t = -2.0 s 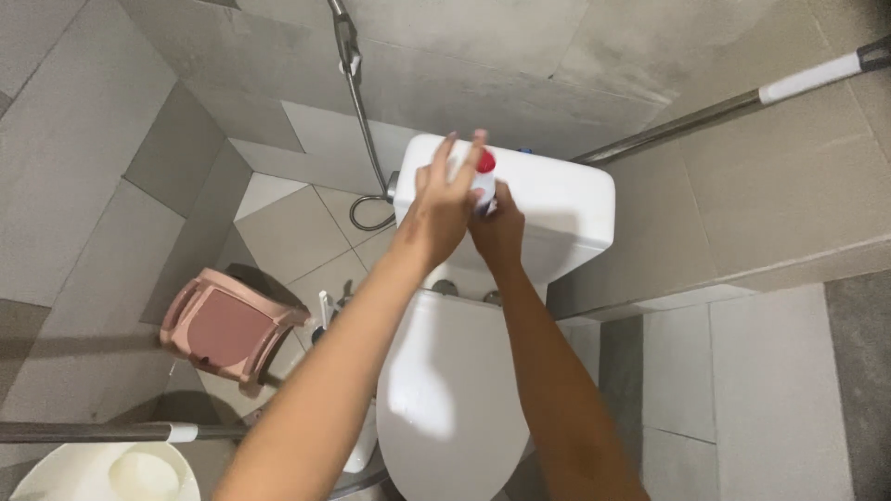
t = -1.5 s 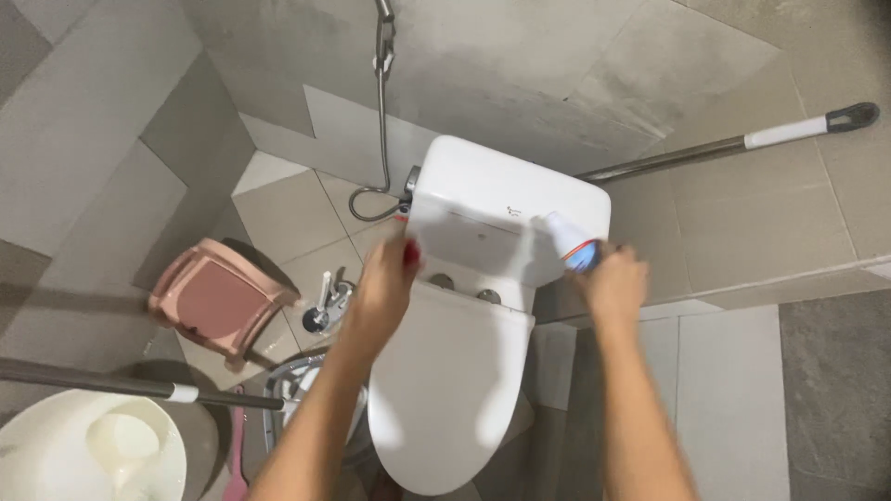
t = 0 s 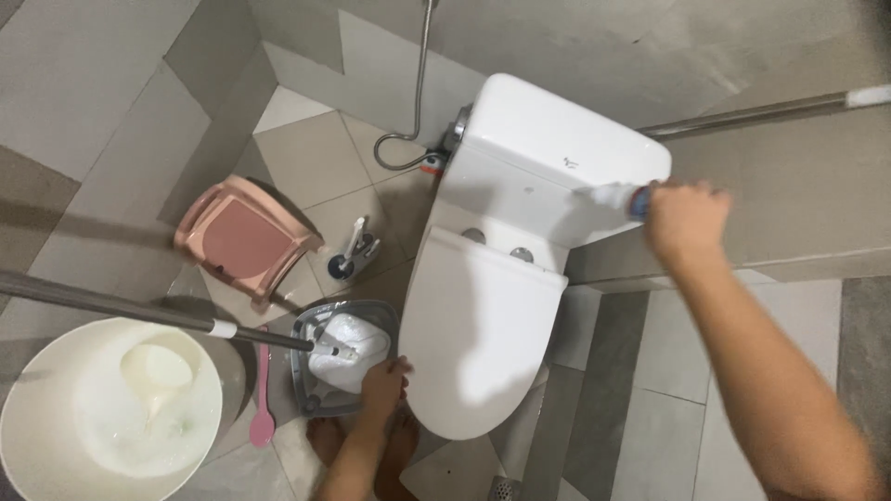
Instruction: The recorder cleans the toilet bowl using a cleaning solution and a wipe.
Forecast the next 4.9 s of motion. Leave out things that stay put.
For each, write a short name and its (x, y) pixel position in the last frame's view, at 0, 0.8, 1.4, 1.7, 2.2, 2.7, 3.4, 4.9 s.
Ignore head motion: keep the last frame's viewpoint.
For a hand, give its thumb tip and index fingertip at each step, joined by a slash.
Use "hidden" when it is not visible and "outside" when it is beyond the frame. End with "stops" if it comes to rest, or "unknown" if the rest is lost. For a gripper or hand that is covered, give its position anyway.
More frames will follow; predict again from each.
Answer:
white cleaner bottle: (624, 202) (538, 287) (525, 339) (533, 352) (607, 389) (558, 451) (532, 405) hidden
white toilet lid: (477, 334) (477, 334) (477, 334) (477, 334) (482, 348) (555, 264) (528, 309) (572, 250)
white toilet seat ring: hidden hidden hidden hidden hidden (552, 276) (512, 320) (529, 333)
left hand: (405, 361)/(410, 372) (404, 391)/(394, 390) (405, 398)/(409, 392) (407, 401)/(411, 404) (412, 412)/(414, 414) (505, 238)/(506, 252) (430, 356)/(439, 351) (525, 213)/(508, 217)
right hand: (664, 219)/(668, 205) (557, 317)/(567, 291) (532, 371)/(548, 337) (542, 387)/(554, 353) (587, 414)/(627, 401) (557, 484)/(582, 450) (536, 435)/(557, 405) (491, 378)/(502, 365)

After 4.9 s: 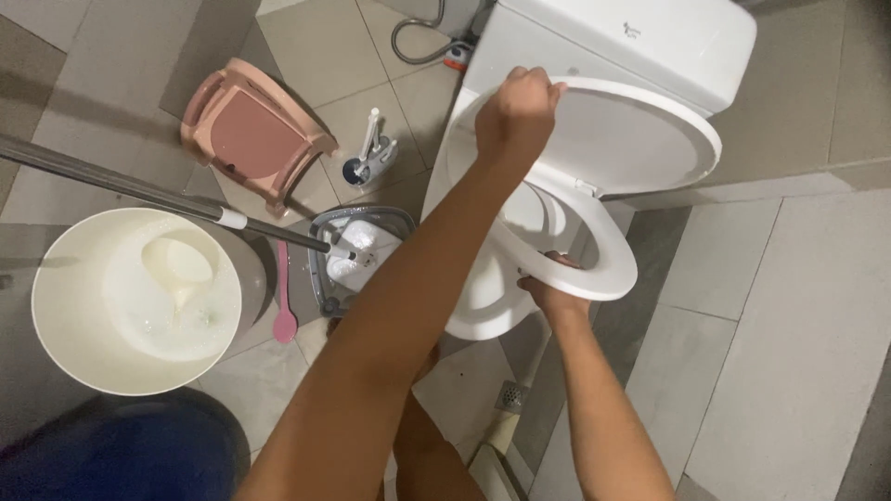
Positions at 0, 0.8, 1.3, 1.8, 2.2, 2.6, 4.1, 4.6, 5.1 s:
white cleaner bottle: hidden (620, 276) (587, 218) (534, 286) (580, 253) (513, 296) (519, 316) (565, 307) (539, 244)
white toilet lid: (613, 136) (600, 152) (593, 159) (565, 177) (569, 172) (564, 175) (565, 169) (550, 175) (553, 180)
white toilet seat ring: (560, 234) (484, 261) stops
left hand: (563, 92)/(541, 99) (505, 147)/(525, 125) (496, 163)/(519, 132) (487, 193)/(509, 160) (481, 190)/(505, 158) (479, 194)/(498, 164) (474, 187)/(487, 150) (469, 201)/(474, 156) (469, 203)/(473, 160)
right hand: (517, 283)/(528, 271) (608, 307)/(640, 285) (577, 247)/(609, 227) (536, 312)/(555, 287) (567, 279)/(601, 267) (516, 326)/(532, 299) (521, 342)/(541, 325) (566, 338)/(596, 328) (532, 271)/(558, 251)

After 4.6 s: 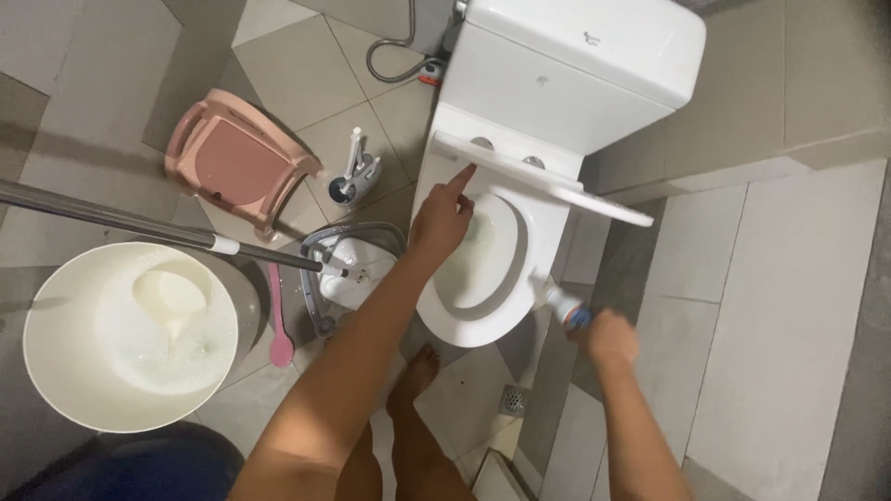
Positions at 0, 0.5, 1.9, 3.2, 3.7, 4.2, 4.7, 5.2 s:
white cleaner bottle: (567, 308) (537, 249) (630, 327) (555, 228) (608, 228) (609, 220) (660, 108) (621, 4)
white toilet lid: (546, 180) (549, 184) (475, 256) stops
left hand: (469, 207)/(473, 164) (470, 209)/(471, 168) (449, 254)/(460, 216) (410, 313)/(408, 286) (430, 310)/(421, 287) (444, 248)/(440, 225) (460, 214)/(458, 188) (450, 282)/(444, 261)
right hand: (569, 337)/(597, 326) (532, 272)/(557, 252) (611, 335)/(634, 338) (567, 252)/(591, 212) (607, 258)/(636, 227) (571, 228)/(600, 200) (591, 128)/(627, 106) (574, 56)/(602, 52)

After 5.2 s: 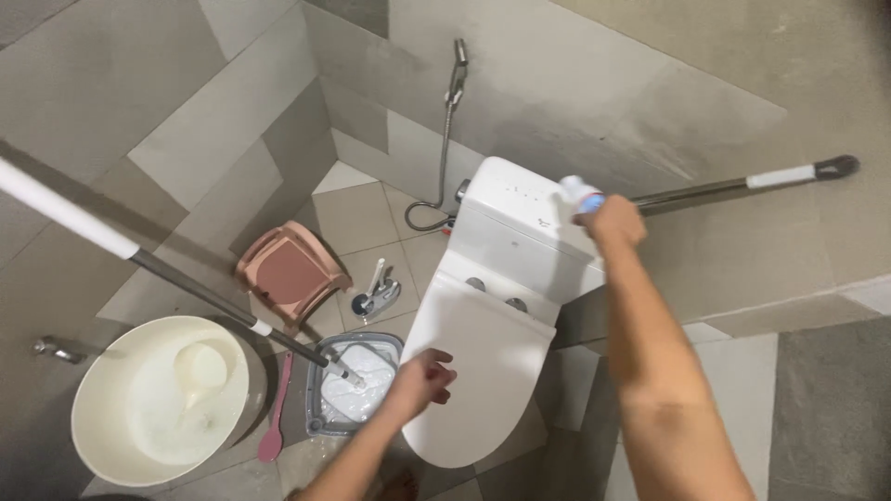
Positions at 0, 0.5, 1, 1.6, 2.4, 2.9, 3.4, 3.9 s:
white cleaner bottle: (583, 196) (478, 313) (399, 351) (409, 324) (639, 202) (631, 211) stops
red bottle cap: hidden (411, 304) hidden hidden (660, 184) (661, 192) stops
left hand: (451, 376)/(450, 359) (434, 282)/(439, 272) (421, 283)/(431, 267) (446, 281)/(443, 277) (467, 277)/(452, 228) (450, 295)/(440, 251) (392, 357)/(374, 268) (374, 365)/(354, 275)
right hand: (573, 223)/(595, 223) (484, 328)/(498, 294) (426, 351)/(454, 310) (426, 337)/(458, 303) (615, 218)/(640, 211) (592, 237)/(652, 238) (388, 378)/(466, 277) (351, 393)/(427, 288)

